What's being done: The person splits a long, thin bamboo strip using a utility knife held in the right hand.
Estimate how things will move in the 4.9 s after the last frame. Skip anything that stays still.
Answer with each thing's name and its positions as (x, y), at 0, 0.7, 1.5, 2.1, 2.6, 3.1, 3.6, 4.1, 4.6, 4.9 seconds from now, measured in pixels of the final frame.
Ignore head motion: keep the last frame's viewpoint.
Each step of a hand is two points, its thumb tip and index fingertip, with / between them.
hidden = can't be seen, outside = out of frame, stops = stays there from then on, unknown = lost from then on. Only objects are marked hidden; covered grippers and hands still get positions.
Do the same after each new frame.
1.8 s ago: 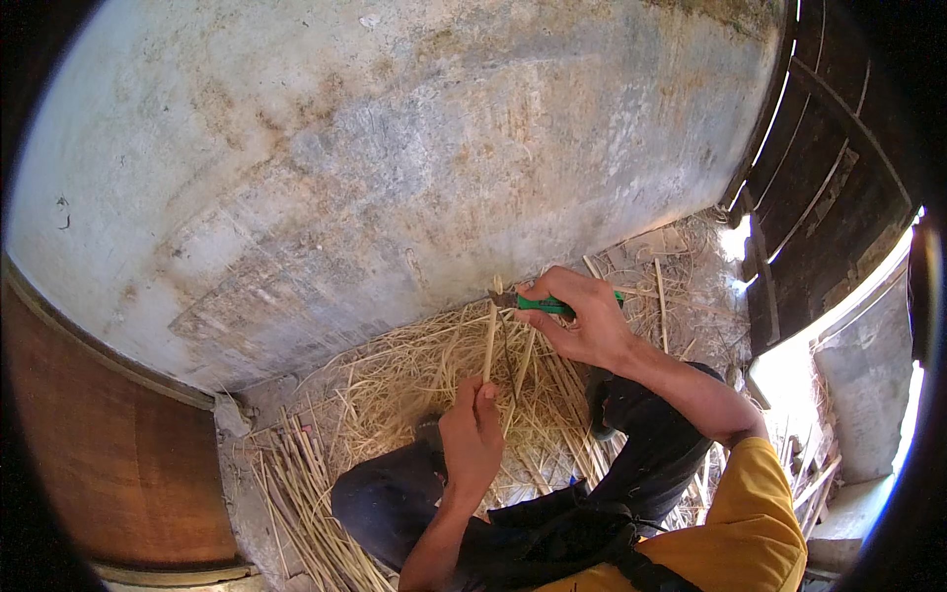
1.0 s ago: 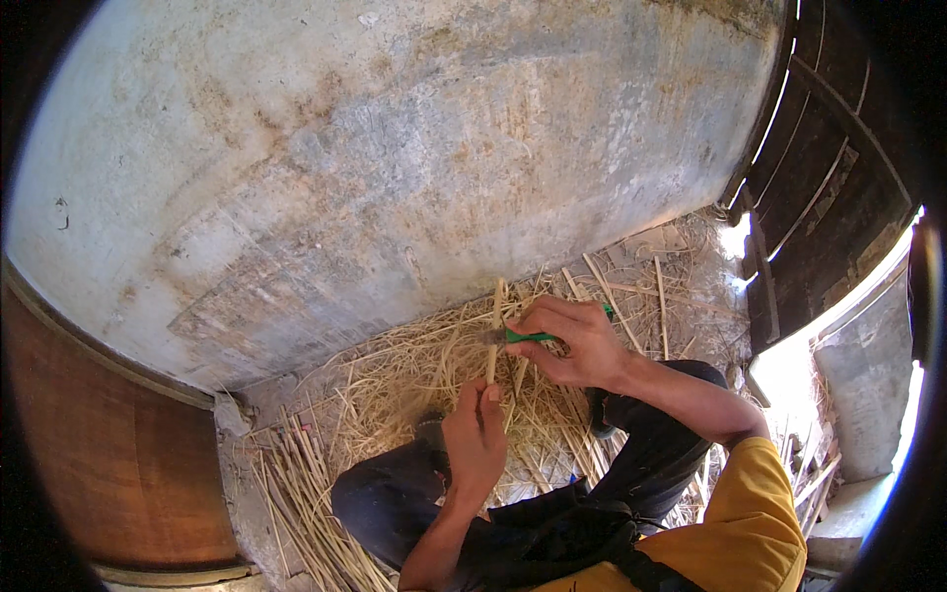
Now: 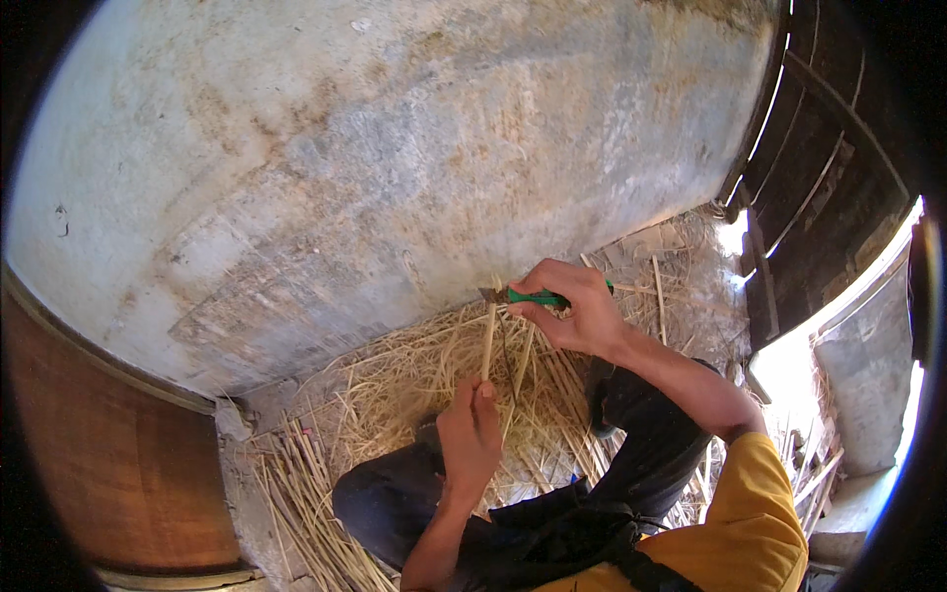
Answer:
green utility knife: (539, 297) (533, 308) (522, 359) (524, 343) (581, 232) (556, 292) (555, 298) (556, 298) (577, 276) (537, 321)
long thin bamboo strip: (488, 337) (483, 338) (485, 335) (485, 336) (522, 346) (505, 352) (504, 350) (503, 348) (512, 337) (488, 335)
left hand: (486, 389)/(488, 390) (476, 382)/(497, 393) (485, 384)/(498, 394) (486, 388)/(490, 393) (509, 397)/(506, 400) (508, 389)/(498, 385) (496, 388)/(493, 382) (497, 388)/(493, 384) (499, 387)/(491, 379) (481, 385)/(482, 378)
right hand: (519, 309)/(524, 291) (513, 321)/(525, 299) (501, 375)/(511, 358) (506, 356)/(514, 339) (559, 236)/(564, 230) (523, 307)/(516, 299) (524, 308)/(508, 308) (523, 310)/(509, 305) (539, 286)/(533, 281) (526, 332)/(532, 306)

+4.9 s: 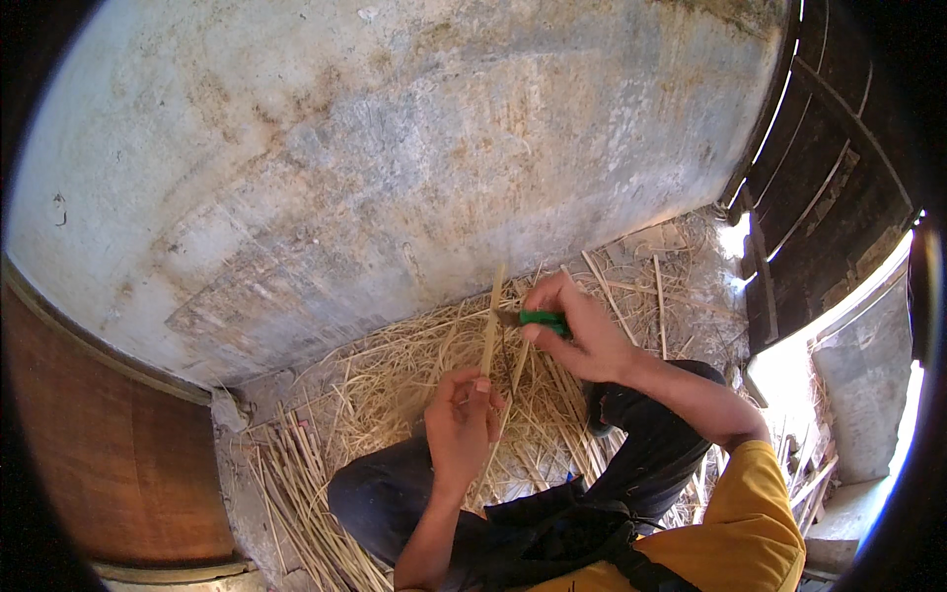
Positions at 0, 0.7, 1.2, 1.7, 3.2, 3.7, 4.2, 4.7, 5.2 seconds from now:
green utility knife: (540, 318) (519, 350) (524, 340) hidden (550, 321) (550, 316) (532, 356) stops
long thin bamboo strip: (490, 332) (487, 324) (488, 323) (522, 336) (500, 275) (484, 268) (470, 263) (474, 261) (480, 260)
left hand: (482, 382)/(483, 375) (480, 379)/(484, 383) (481, 385)/(484, 389) (504, 389)/(496, 384) (517, 399)/(531, 387) (511, 398)/(514, 382) (504, 394)/(506, 377) (501, 394)/(503, 381) (499, 393)/(500, 383)
right hand: (529, 330)/(535, 303) (506, 375)/(520, 360) (514, 357)/(528, 348) (564, 259)/(563, 252) (510, 343)/(506, 335) (524, 330)/(525, 309) (514, 377)/(519, 349) (515, 368)/(522, 349) (519, 362)/(523, 345)

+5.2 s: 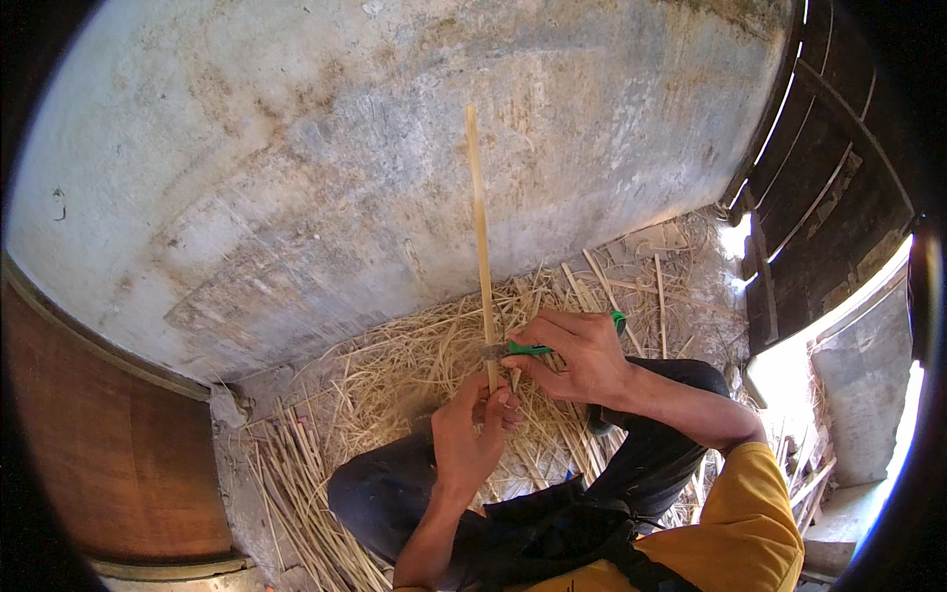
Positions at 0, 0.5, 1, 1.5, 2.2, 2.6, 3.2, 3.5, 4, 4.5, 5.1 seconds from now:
green utility knife: (533, 349) (575, 258) (563, 289) (555, 292) (538, 332) (560, 290) (526, 359) (523, 367) (522, 376) (546, 323) (542, 333)
long thin bamboo strip: (482, 256) (533, 273) (528, 274) (519, 267) (500, 271) (541, 266) (505, 254) (490, 249) (483, 256) (509, 259) (520, 258)
left hand: (500, 391)/(502, 381) (530, 404)/(527, 395) (520, 391)/(529, 372) (509, 386)/(529, 385) (506, 385)/(524, 384) (508, 388)/(519, 382) (490, 391)/(502, 421) (491, 393)/(497, 422) (497, 426)/(486, 433) (512, 423)/(501, 442) (506, 384)/(509, 377)
right hand: (521, 360)/(526, 343) (557, 266)/(571, 251) (532, 307)/(527, 299) (536, 306)/(523, 291) (516, 349)/(514, 326) (534, 307)/(534, 303) (520, 374)/(510, 344) (515, 387)/(507, 358) (515, 394)/(505, 362) (530, 339)/(525, 311) (511, 350)/(522, 337)

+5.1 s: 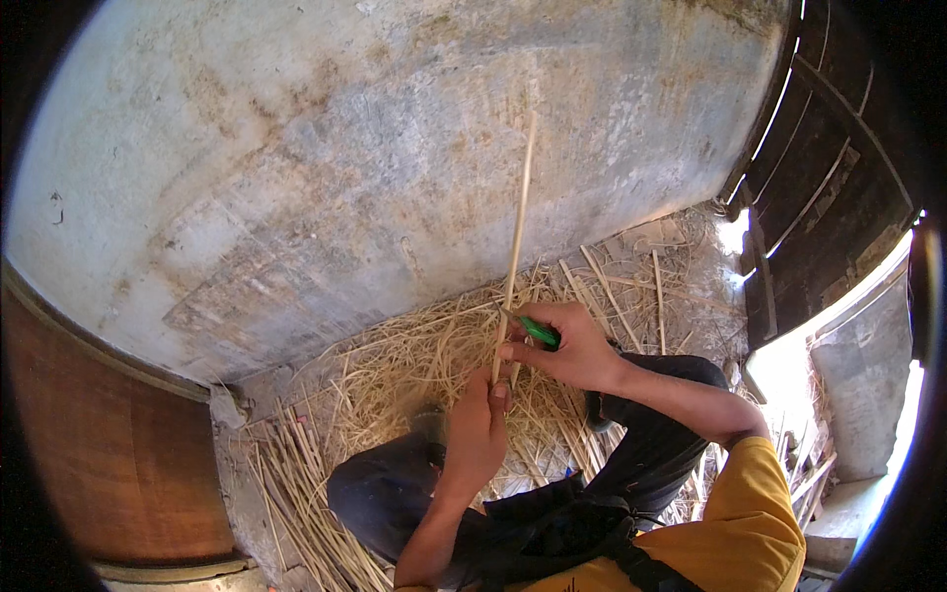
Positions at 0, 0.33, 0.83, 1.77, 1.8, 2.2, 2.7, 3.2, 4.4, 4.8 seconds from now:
green utility knife: (537, 330) (519, 348) (527, 356) (557, 284) (569, 272) (568, 272) (553, 286) (516, 364) (525, 322) (578, 227)
long thin bamboo strip: (515, 256) (480, 253) (473, 254) (509, 268) (517, 271) (519, 263) (511, 269) (487, 263) (497, 270) (530, 285)
left hand: (502, 382)/(505, 375) (485, 378)/(500, 382) (480, 380)/(489, 386) (499, 393)/(501, 400) (503, 395)/(504, 402) (505, 385)/(507, 383) (497, 385)/(494, 383) (474, 382)/(493, 385) (480, 387)/(486, 400) (498, 394)/(501, 409)
right hand: (506, 347)/(517, 335) (509, 361)/(515, 328) (507, 382)/(504, 367) (538, 301)/(535, 287) (545, 283)/(545, 271) (544, 276)/(542, 261) (529, 296)/(524, 276) (508, 384)/(512, 365) (519, 343)/(522, 335) (562, 227)/(573, 228)

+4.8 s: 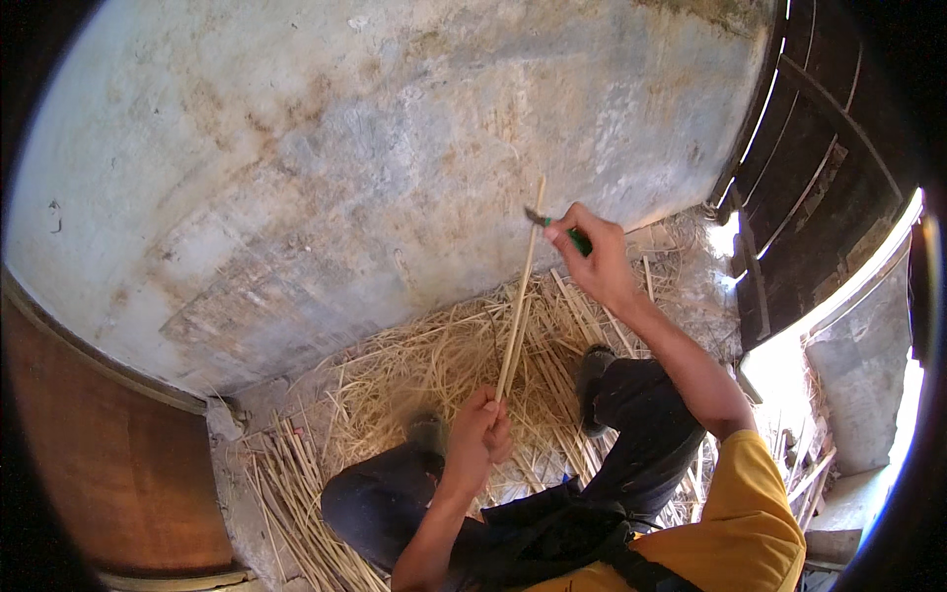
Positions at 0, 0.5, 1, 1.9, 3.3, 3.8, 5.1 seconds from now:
green utility knife: (568, 234) (557, 265) (515, 357) (532, 304) (522, 353) (529, 342) (518, 349)
long thin bamboo strip: (522, 292) (507, 275) (477, 267) (497, 277) (475, 269) (482, 273) (471, 262)
left hand: (493, 398)/(497, 413) (496, 388)/(496, 396) (477, 386)/(483, 394) (491, 394)/(496, 402) (480, 387)/(485, 389) (481, 395)/(475, 394) (474, 382)/(486, 393)
right hand: (553, 234)/(564, 235) (550, 270)/(559, 252) (504, 376)/(511, 359) (523, 313)/(533, 307) (505, 380)/(504, 363) (513, 373)/(502, 358) (509, 367)/(512, 348)

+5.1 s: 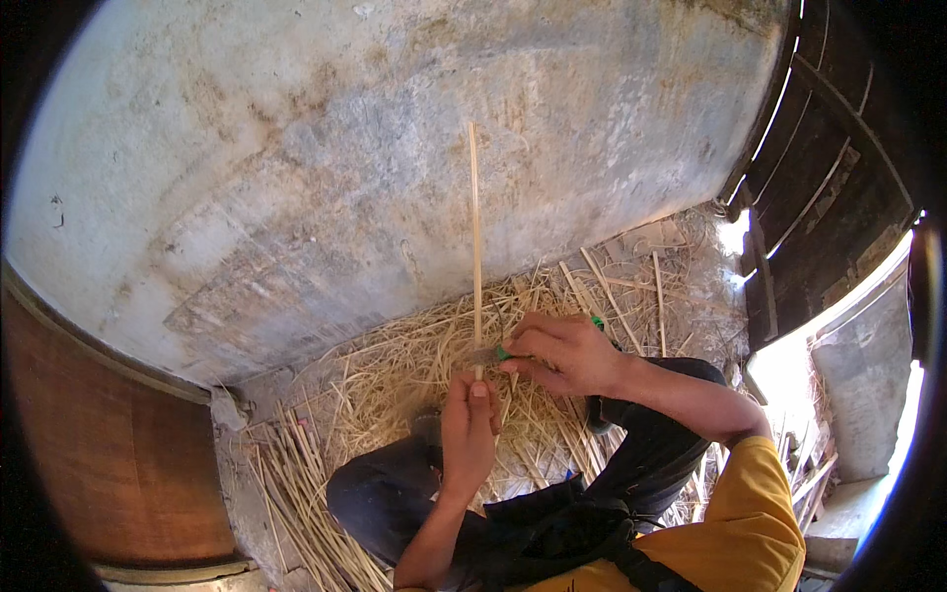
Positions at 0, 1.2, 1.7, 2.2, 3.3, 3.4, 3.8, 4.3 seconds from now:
green utility knife: (524, 348) (531, 313) (590, 207) (563, 272) (532, 333) (524, 347) (518, 361) (536, 318)
long thin bamboo strip: (476, 258) (493, 266) (507, 269) (521, 271) (482, 265) (481, 266) (483, 269) (500, 276)
left hand: (478, 381)/(490, 392) (481, 389)/(482, 390) (495, 391)/(504, 400) (505, 385)/(514, 406) (486, 381)/(503, 393) (483, 381)/(499, 394) (478, 383)/(487, 405) (488, 389)/(498, 410)
right hand: (514, 365)/(517, 346) (518, 329)/(517, 319) (588, 201)/(589, 202) (531, 282)/(526, 265) (519, 349)/(511, 325) (512, 366)/(506, 339) (504, 379)/(504, 353) (520, 327)/(528, 304)

